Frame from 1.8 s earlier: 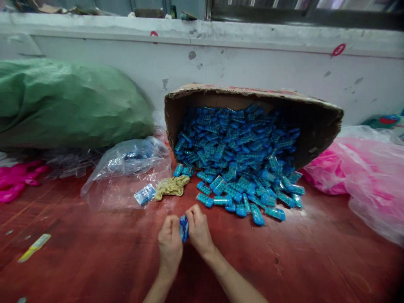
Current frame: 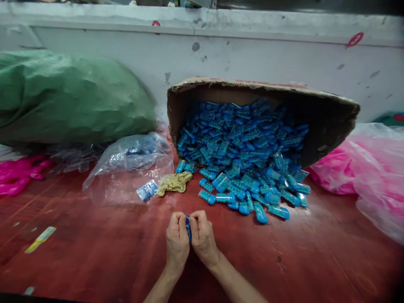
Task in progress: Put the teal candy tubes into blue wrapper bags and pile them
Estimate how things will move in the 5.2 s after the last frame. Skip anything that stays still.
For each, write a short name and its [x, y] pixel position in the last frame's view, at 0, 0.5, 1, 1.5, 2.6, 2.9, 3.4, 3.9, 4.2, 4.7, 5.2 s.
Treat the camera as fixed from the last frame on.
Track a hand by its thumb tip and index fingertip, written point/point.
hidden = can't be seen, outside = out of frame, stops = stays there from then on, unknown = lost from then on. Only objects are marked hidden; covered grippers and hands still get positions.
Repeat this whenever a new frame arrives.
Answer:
stack of blue wrapper bags: [189, 228] [190, 222] [191, 228] [191, 229] [191, 224] [191, 227] [193, 228] [191, 229] [190, 218] [202, 236] [200, 237]
yellow cloth: [174, 183] [174, 183] [174, 183] [174, 183] [174, 183] [173, 183] [185, 197] [186, 219] [183, 233] [185, 226] [183, 216]
left hand: [183, 218]/[186, 222] [183, 214]/[185, 207] [186, 226]/[189, 214] [186, 227]/[192, 214] [189, 229]/[193, 220] [186, 237]/[188, 222] [195, 253]/[195, 230] [186, 253]/[188, 241] [178, 259]/[179, 247] [197, 267]/[200, 255] [205, 263]/[205, 250]
right hand: [193, 217]/[191, 220] [196, 213]/[192, 214] [196, 222]/[195, 211] [197, 219]/[193, 210] [197, 215]/[197, 215] [174, 189]/[179, 179] [192, 200]/[187, 198] [198, 225]/[192, 221] [198, 243]/[190, 242] [198, 204]/[197, 212] [182, 192]/[180, 202]

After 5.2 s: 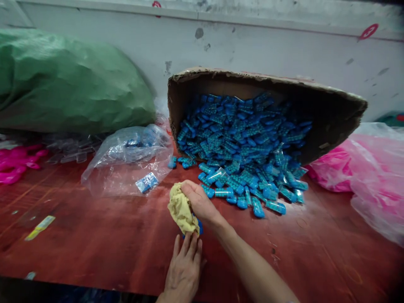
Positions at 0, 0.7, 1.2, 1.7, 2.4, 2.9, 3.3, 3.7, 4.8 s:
stack of blue wrapper bags: [198, 228] [191, 223] [191, 213] [190, 212] [188, 208] [192, 221] [192, 221] [191, 221] [191, 216]
yellow cloth: [182, 208] [168, 203] [179, 178] [180, 183] [180, 183] [185, 177] [184, 185] [181, 187] [181, 187]
teal candy tube: [206, 190] [206, 190] [206, 190] [206, 190] [206, 190] [207, 198] [209, 205] [215, 209] [215, 209]
left hand: [203, 253]/[203, 241] [203, 254]/[206, 243] [201, 232]/[200, 212] [196, 231]/[196, 215] [196, 228]/[198, 216] [189, 188]/[186, 177] [179, 191]/[178, 179] [182, 239]/[178, 224] [193, 235]/[193, 236]
right hand: [182, 185]/[180, 195] [176, 179]/[172, 183] [180, 159]/[179, 170] [198, 215]/[192, 213] [196, 205]/[196, 207] [201, 190]/[199, 188] [209, 210]/[203, 202] [201, 231]/[197, 232] [197, 230]/[196, 236]

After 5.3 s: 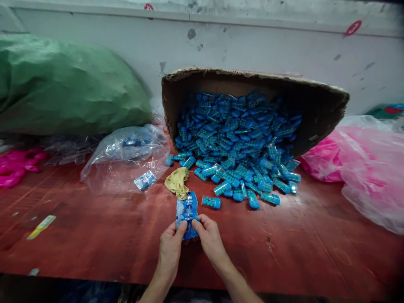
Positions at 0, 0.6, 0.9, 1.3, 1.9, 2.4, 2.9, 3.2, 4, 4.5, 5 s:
blue wrapper bag: [189, 228] [196, 225] [197, 230] [195, 222] [193, 227] [188, 223] [188, 223] [188, 224] [186, 223] [188, 225] [185, 227]
teal candy tube: [211, 202] [211, 202] [211, 202] [211, 202] [211, 202] [209, 207] [206, 223] [205, 226] [204, 227] [205, 228] [200, 229]
left hand: [187, 222]/[188, 227] [179, 201]/[172, 190] [178, 184]/[177, 186] [195, 218]/[192, 220] [194, 220]/[193, 229] [183, 218]/[182, 228] [182, 216]/[182, 228] [182, 216]/[183, 227] [180, 216]/[180, 227] [181, 217]/[182, 229] [189, 220]/[187, 221]
right hand: [192, 220]/[192, 228] [199, 215]/[200, 223] [201, 218]/[203, 227] [199, 214]/[199, 219] [199, 214]/[201, 229] [209, 212]/[209, 207] [204, 231]/[201, 217] [203, 236]/[199, 220] [202, 235]/[198, 221] [201, 236]/[198, 223] [198, 237]/[195, 224]

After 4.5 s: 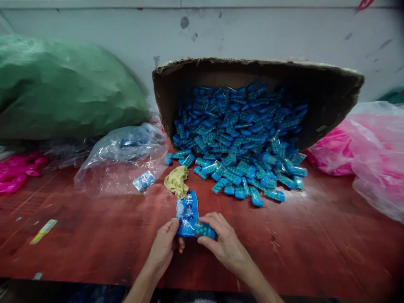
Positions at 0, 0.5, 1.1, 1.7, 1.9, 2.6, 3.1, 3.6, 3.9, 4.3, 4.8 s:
teal candy tube: [204, 230] [199, 231] [196, 231] [192, 233] [193, 235] [196, 232] [197, 235] [198, 231] [196, 230] [192, 233] [198, 237]
left hand: [180, 219]/[181, 231] [188, 222]/[186, 222] [189, 221]/[191, 220] [190, 224]/[194, 222] [191, 229]/[196, 223] [196, 227]/[201, 223] [197, 232]/[200, 227] [190, 225]/[194, 226] [188, 222]/[191, 223] [192, 224]/[194, 223] [195, 231]/[199, 226]
right hand: [201, 239]/[197, 224] [198, 239]/[195, 225] [197, 236]/[193, 220] [200, 236]/[199, 216] [200, 244]/[199, 213] [203, 240]/[199, 219] [204, 242]/[199, 218] [207, 235]/[204, 223] [203, 233]/[202, 224] [201, 239]/[202, 224] [202, 254]/[199, 220]

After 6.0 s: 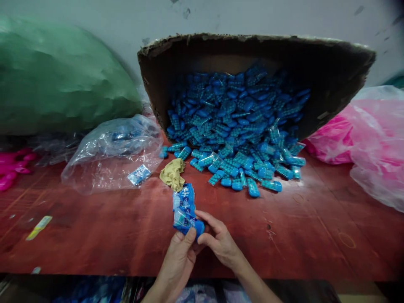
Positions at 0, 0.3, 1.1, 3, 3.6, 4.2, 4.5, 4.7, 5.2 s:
blue wrapper bag: hidden hidden hidden hidden hidden [181, 217] [177, 221] [178, 225] [180, 223]
left hand: [195, 226]/[200, 222] [191, 223]/[200, 222] [187, 223]/[190, 219] [125, 223]/[122, 205] [173, 180]/[168, 167] [169, 227]/[169, 220] [177, 225]/[178, 219] [177, 225]/[180, 222] [182, 219]/[183, 221]
right hand: [196, 238]/[194, 212] [195, 238]/[193, 215] [192, 238]/[188, 219] [178, 193]/[179, 181] [190, 214]/[187, 211] [188, 214]/[188, 214] [186, 223]/[182, 222] [183, 223]/[182, 218] [187, 217]/[186, 225]

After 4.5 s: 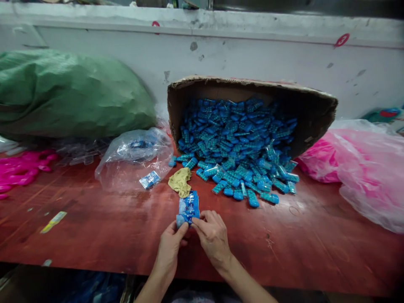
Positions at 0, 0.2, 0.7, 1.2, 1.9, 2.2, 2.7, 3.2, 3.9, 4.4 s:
blue wrapper bag: [187, 220] [188, 223] [189, 223] [194, 222] [188, 222] [191, 222] [191, 220] [188, 223] [189, 225] [187, 228]
teal candy tube: hidden hidden hidden hidden hidden hidden [217, 203] [214, 200] [210, 220] [208, 224]
teal candy tube: hidden hidden hidden [221, 185] [207, 183] [207, 189] stops
left hand: [187, 223]/[187, 220] [188, 222]/[189, 222] [191, 219]/[191, 222] [194, 221]/[194, 226] [184, 222]/[186, 227] [187, 223]/[188, 230] [186, 223]/[186, 230] [183, 227]/[185, 234] [184, 223]/[186, 232] [182, 226]/[184, 236]
right hand: [195, 222]/[191, 221] [193, 221]/[192, 217] [195, 218]/[194, 226] [202, 218]/[202, 231] [209, 187]/[208, 180] [217, 204]/[211, 197] [225, 212]/[219, 207] [216, 201]/[211, 200] [216, 211]/[212, 205] [213, 220]/[214, 214]

